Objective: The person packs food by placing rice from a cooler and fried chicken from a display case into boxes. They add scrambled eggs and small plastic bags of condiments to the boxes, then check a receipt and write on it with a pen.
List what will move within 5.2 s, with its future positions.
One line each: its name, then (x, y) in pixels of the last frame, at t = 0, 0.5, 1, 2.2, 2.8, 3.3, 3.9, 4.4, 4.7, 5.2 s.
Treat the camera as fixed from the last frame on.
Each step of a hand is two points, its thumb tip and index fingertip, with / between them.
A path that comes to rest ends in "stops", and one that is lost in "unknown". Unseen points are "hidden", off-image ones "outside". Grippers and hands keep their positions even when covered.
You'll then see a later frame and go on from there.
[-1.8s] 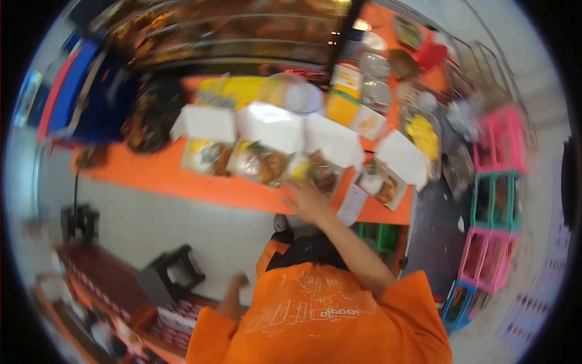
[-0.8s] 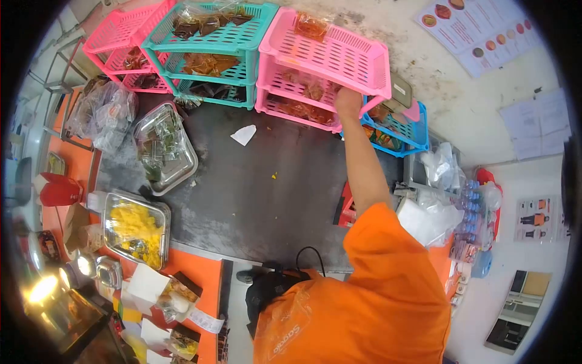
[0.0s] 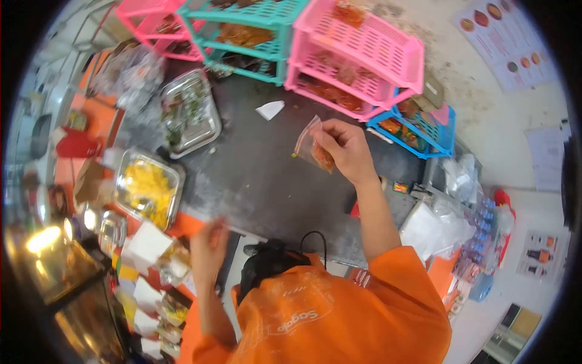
small clear bag of orange condiment: (316, 148) (286, 191) (284, 190) (300, 222) (320, 222) (322, 221) (328, 222) (342, 229) (346, 233) (348, 239)
left hand: (227, 232)/(222, 223) (263, 194)/(265, 193) (279, 192)/(282, 192) (277, 221)/(270, 213) (305, 205)/(302, 202) (312, 203)/(310, 200) (317, 207)/(313, 202) (316, 205)/(312, 201) (321, 207)/(316, 203) (326, 211)/(320, 207)
right hand: (317, 135)/(313, 134) (281, 184)/(280, 180) (282, 185)/(283, 192) (278, 233)/(280, 219) (308, 230)/(324, 220) (305, 229)/(340, 220) (316, 231)/(320, 218) (324, 238)/(331, 228) (331, 244)/(332, 233) (334, 248)/(329, 238)

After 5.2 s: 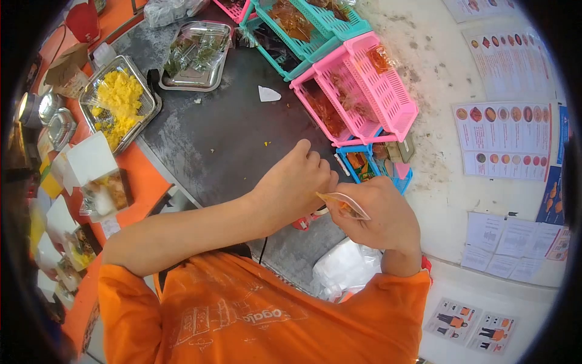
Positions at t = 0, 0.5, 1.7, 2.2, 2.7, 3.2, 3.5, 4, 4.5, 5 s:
small clear bag of orange condiment: (344, 206) (412, 191) outside hidden hidden hidden hidden hidden hidden hidden
white takeaway box of rice and fried chicken: (100, 185) (100, 185) (100, 185) (100, 185) (100, 185) (100, 185) (106, 183) (177, 150) (169, 154) (169, 154)
black pen: hidden hidden hidden hidden hidden hidden hidden (89, 170) (91, 169) (116, 169)
left hand: (313, 187)/(310, 181) (301, 274)/(301, 280) outside unknown
right hand: (328, 212)/(326, 201) (418, 193)/(398, 175) outside unknown

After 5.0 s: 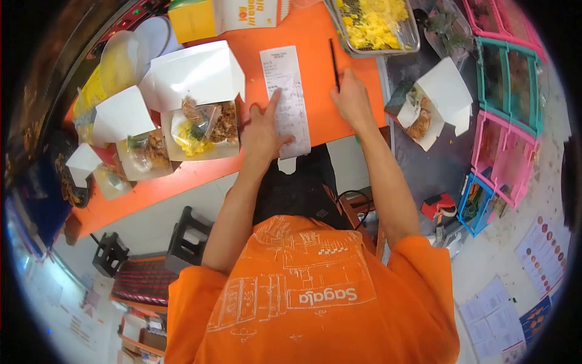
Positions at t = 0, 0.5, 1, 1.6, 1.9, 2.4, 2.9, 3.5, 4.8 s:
black pen: (335, 66) (323, 119) (302, 96) (309, 100) (319, 103) (318, 114) (311, 119) (311, 138) (306, 90)
right hand: (336, 81)/(344, 72) (301, 118)/(304, 111) (283, 89)/(289, 90) (287, 97)/(294, 96) (295, 97)/(301, 97) (295, 107)/(301, 106) (291, 114)/(297, 113) (293, 130)/(299, 127) (305, 102)/(310, 103)

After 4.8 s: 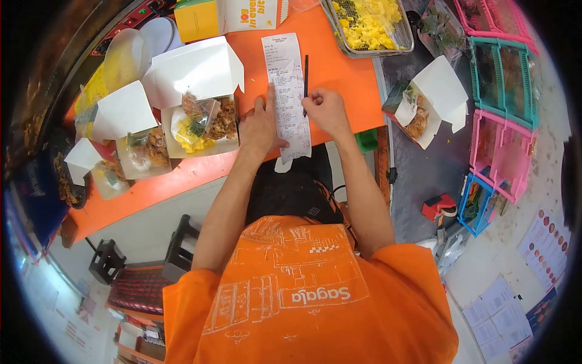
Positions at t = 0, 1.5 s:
white takeaway box of rice and fried chicken: (420, 107) (439, 112)
black pen: (306, 85) (367, 98)
left hand: (282, 144)/(268, 84) (421, 104)/(427, 102)
right hand: (304, 99)/(309, 102) (447, 113)/(450, 114)

